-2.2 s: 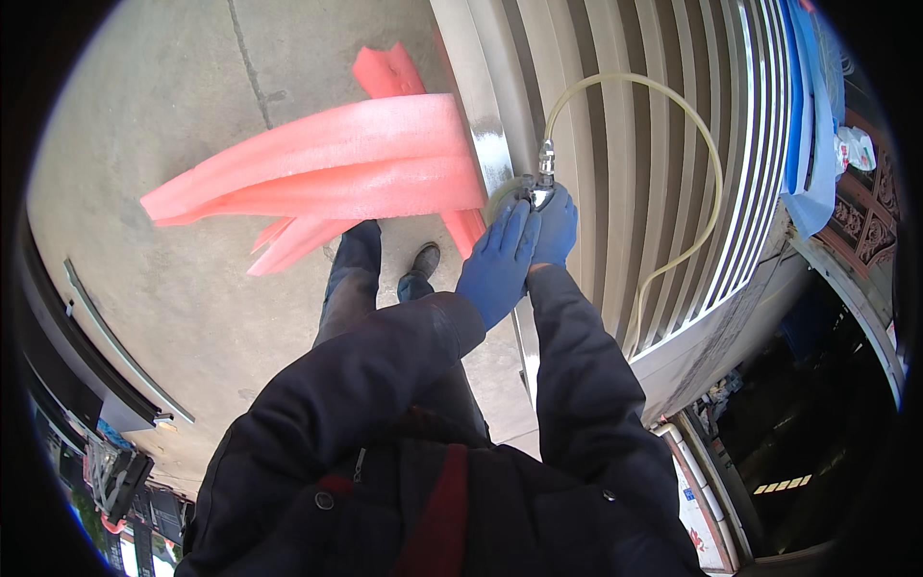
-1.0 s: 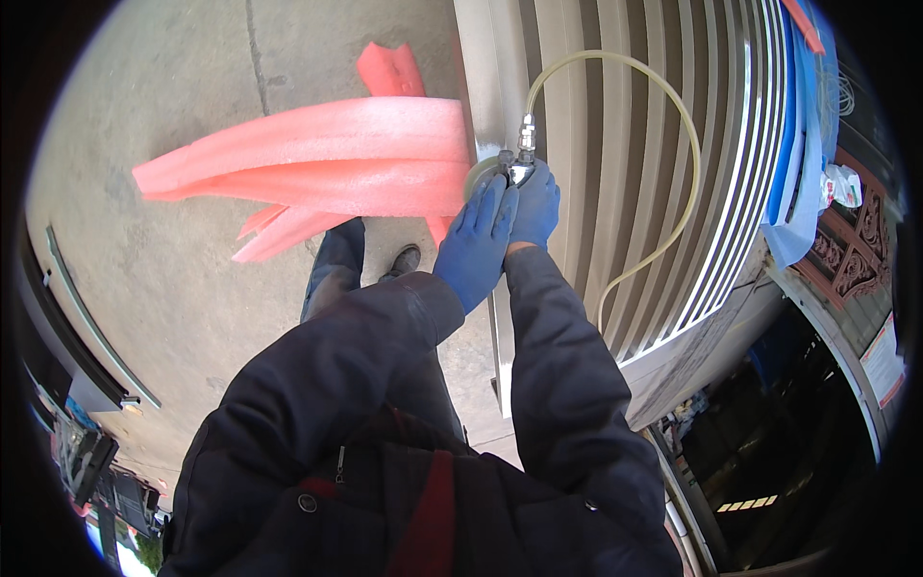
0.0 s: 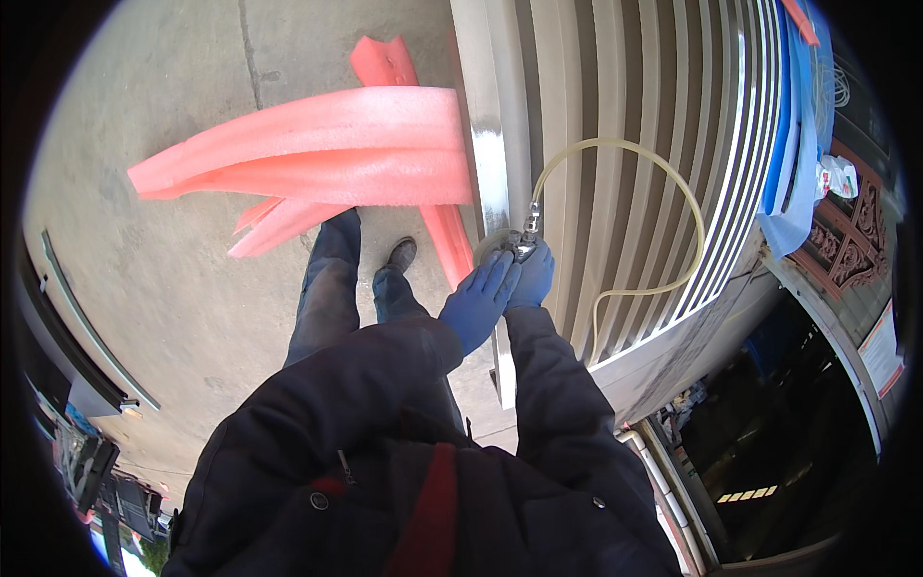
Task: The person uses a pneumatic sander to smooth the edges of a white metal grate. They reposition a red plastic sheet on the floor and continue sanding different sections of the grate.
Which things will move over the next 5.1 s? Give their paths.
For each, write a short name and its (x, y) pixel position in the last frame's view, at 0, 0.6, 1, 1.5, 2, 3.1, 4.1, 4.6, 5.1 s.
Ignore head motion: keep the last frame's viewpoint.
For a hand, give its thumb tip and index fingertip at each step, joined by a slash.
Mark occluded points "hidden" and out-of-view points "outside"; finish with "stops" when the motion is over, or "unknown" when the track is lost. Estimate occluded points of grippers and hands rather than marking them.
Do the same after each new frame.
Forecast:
pneumatic sander with air hose: (519, 248) (510, 235) (505, 148) (513, 229) (526, 218) (526, 198) (522, 266) (526, 333) (519, 278)
left hand: (493, 300)/(513, 263) (489, 296)/(505, 254) (486, 217)/(498, 165) (485, 286)/(504, 246) (505, 276)/(522, 237) (508, 259)/(522, 221) (500, 314)/(519, 284) (504, 369)/(521, 348) (516, 340)/(516, 301)
right hand: (507, 246)/(531, 236) (505, 237)/(524, 226) (498, 158)/(517, 148) (505, 231)/(524, 219) (520, 222)/(537, 210) (521, 201)/(536, 188) (517, 265)/(533, 255) (519, 330)/(535, 320) (514, 279)/(529, 268)

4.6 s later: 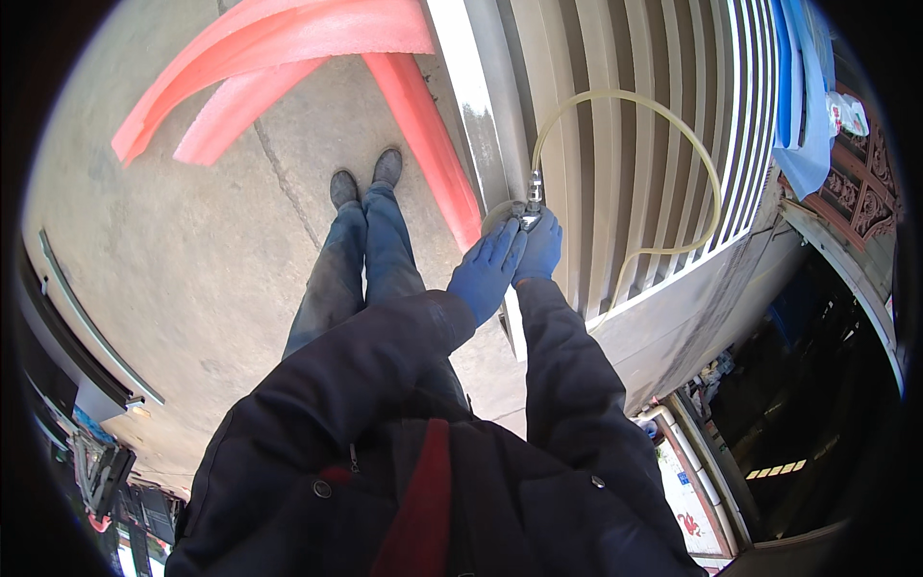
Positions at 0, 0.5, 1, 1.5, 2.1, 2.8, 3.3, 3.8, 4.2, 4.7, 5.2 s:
pneumatic sander with air hose: (525, 219) (497, 126) (494, 114) (491, 137) (490, 116) (494, 114) (512, 127) (489, 43) (521, 200) stops
left hand: (500, 270)/(519, 234) (505, 210)/(493, 144) (506, 193)/(491, 131) (505, 204)/(488, 146) (509, 185)/(485, 128) (513, 188)/(489, 129) (516, 195)/(503, 142) (501, 118)/(486, 53) (519, 265)/(516, 209) (518, 267)/(514, 213) (518, 256)/(519, 207)
right hand: (516, 221)/(536, 207) (494, 139)/(512, 123) (494, 130)/(510, 114) (491, 136)/(506, 118) (492, 124)/(505, 110) (496, 120)/(509, 103) (506, 133)/(524, 118) (495, 54)/(507, 46) (513, 201)/(531, 185) stops

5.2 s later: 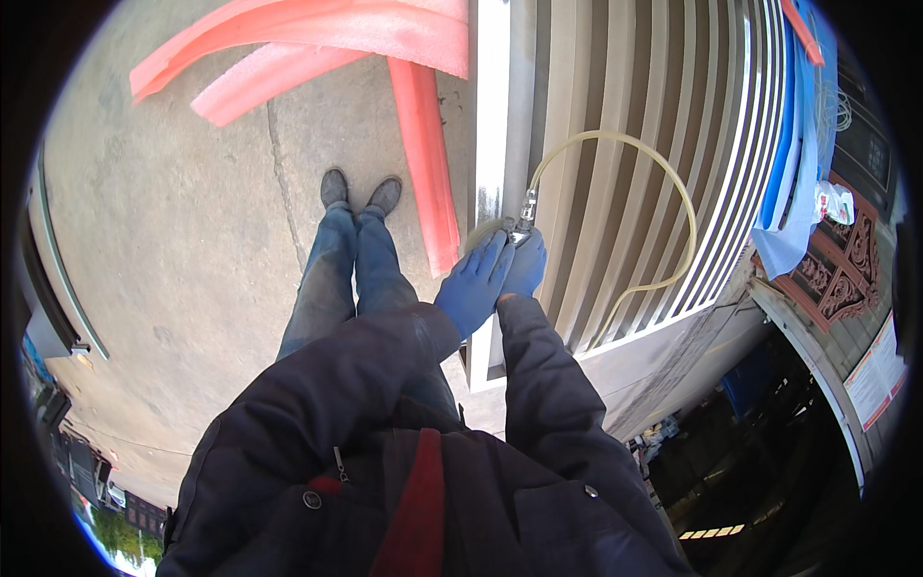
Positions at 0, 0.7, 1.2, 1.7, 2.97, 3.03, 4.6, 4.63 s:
pneumatic sander with air hose: (513, 235) (511, 254) (511, 256) (501, 205) (506, 215) (507, 192) (493, 305) (495, 302)
left hand: (497, 288)/(509, 241) (491, 305)/(505, 262) (489, 301)/(506, 265) (482, 264)/(490, 216) (481, 267)/(495, 224) (482, 247)/(496, 203) (478, 363)/(492, 331) (480, 358)/(494, 326)
right hand: (504, 238)/(525, 227) (501, 254)/(522, 244) (500, 256)/(523, 246) (493, 210)/(515, 200) (497, 216)/(519, 209) (499, 197)/(521, 190) (488, 305)/(505, 293) (490, 300)/(508, 289)

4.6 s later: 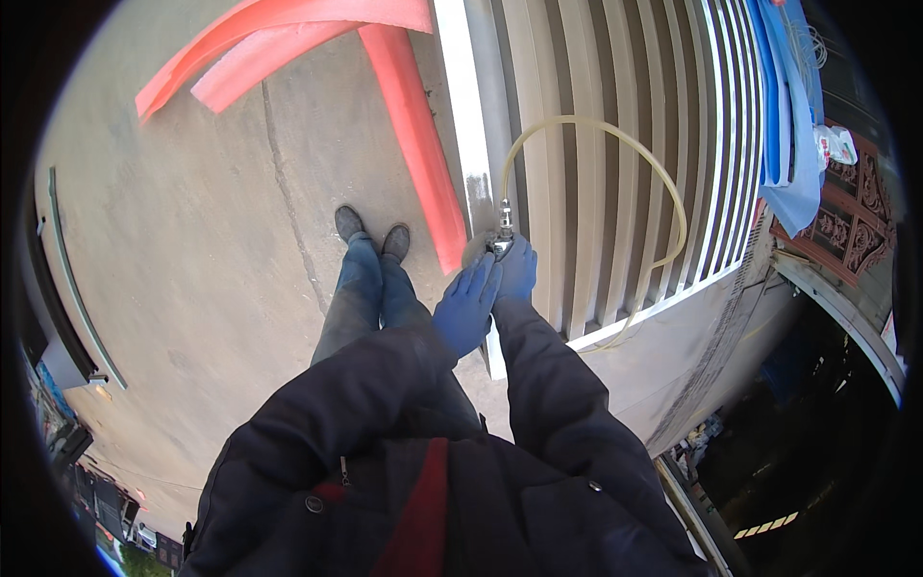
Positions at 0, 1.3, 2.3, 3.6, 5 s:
pneumatic sander with air hose: (496, 247) (505, 192) (487, 182) (486, 163) (505, 249)
left hand: (487, 312)/(496, 266) (496, 263)/(500, 216) (479, 244)/(483, 200) (486, 230)/(479, 181) (496, 302)/(501, 258)
right hand: (492, 251)/(510, 237) (501, 205)/(517, 190) (485, 195)/(500, 180) (482, 179)/(497, 164) (496, 251)/(519, 233)

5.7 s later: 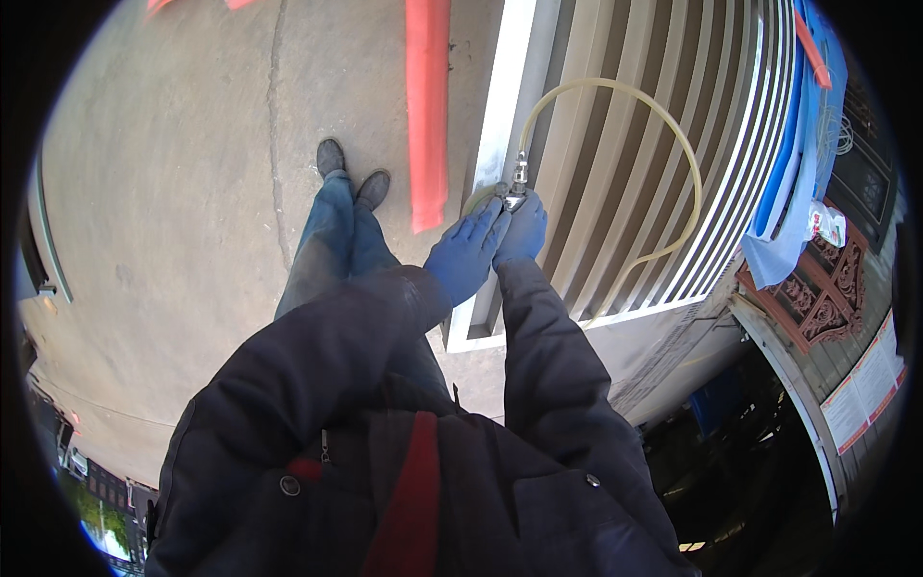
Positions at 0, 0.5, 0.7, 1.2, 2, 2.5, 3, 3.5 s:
pneumatic sander with air hose: (508, 201) (494, 219) (502, 177) (501, 182) (490, 228) (510, 122) (490, 205) (512, 136)
left hand: (486, 259)/(503, 213) (475, 274)/(491, 230) (480, 249)/(492, 199) (475, 246)/(493, 204) (468, 284)/(485, 240) (483, 184)/(501, 132) (464, 265)/(484, 220) (486, 199)/(504, 149)
right hand: (499, 204)/(520, 193) (487, 218)/(508, 206) (492, 187)/(515, 176) (489, 193)/(512, 183) (481, 228)/(503, 217) (503, 131)/(520, 127) (481, 209)/(504, 195) (505, 145)/(524, 139)

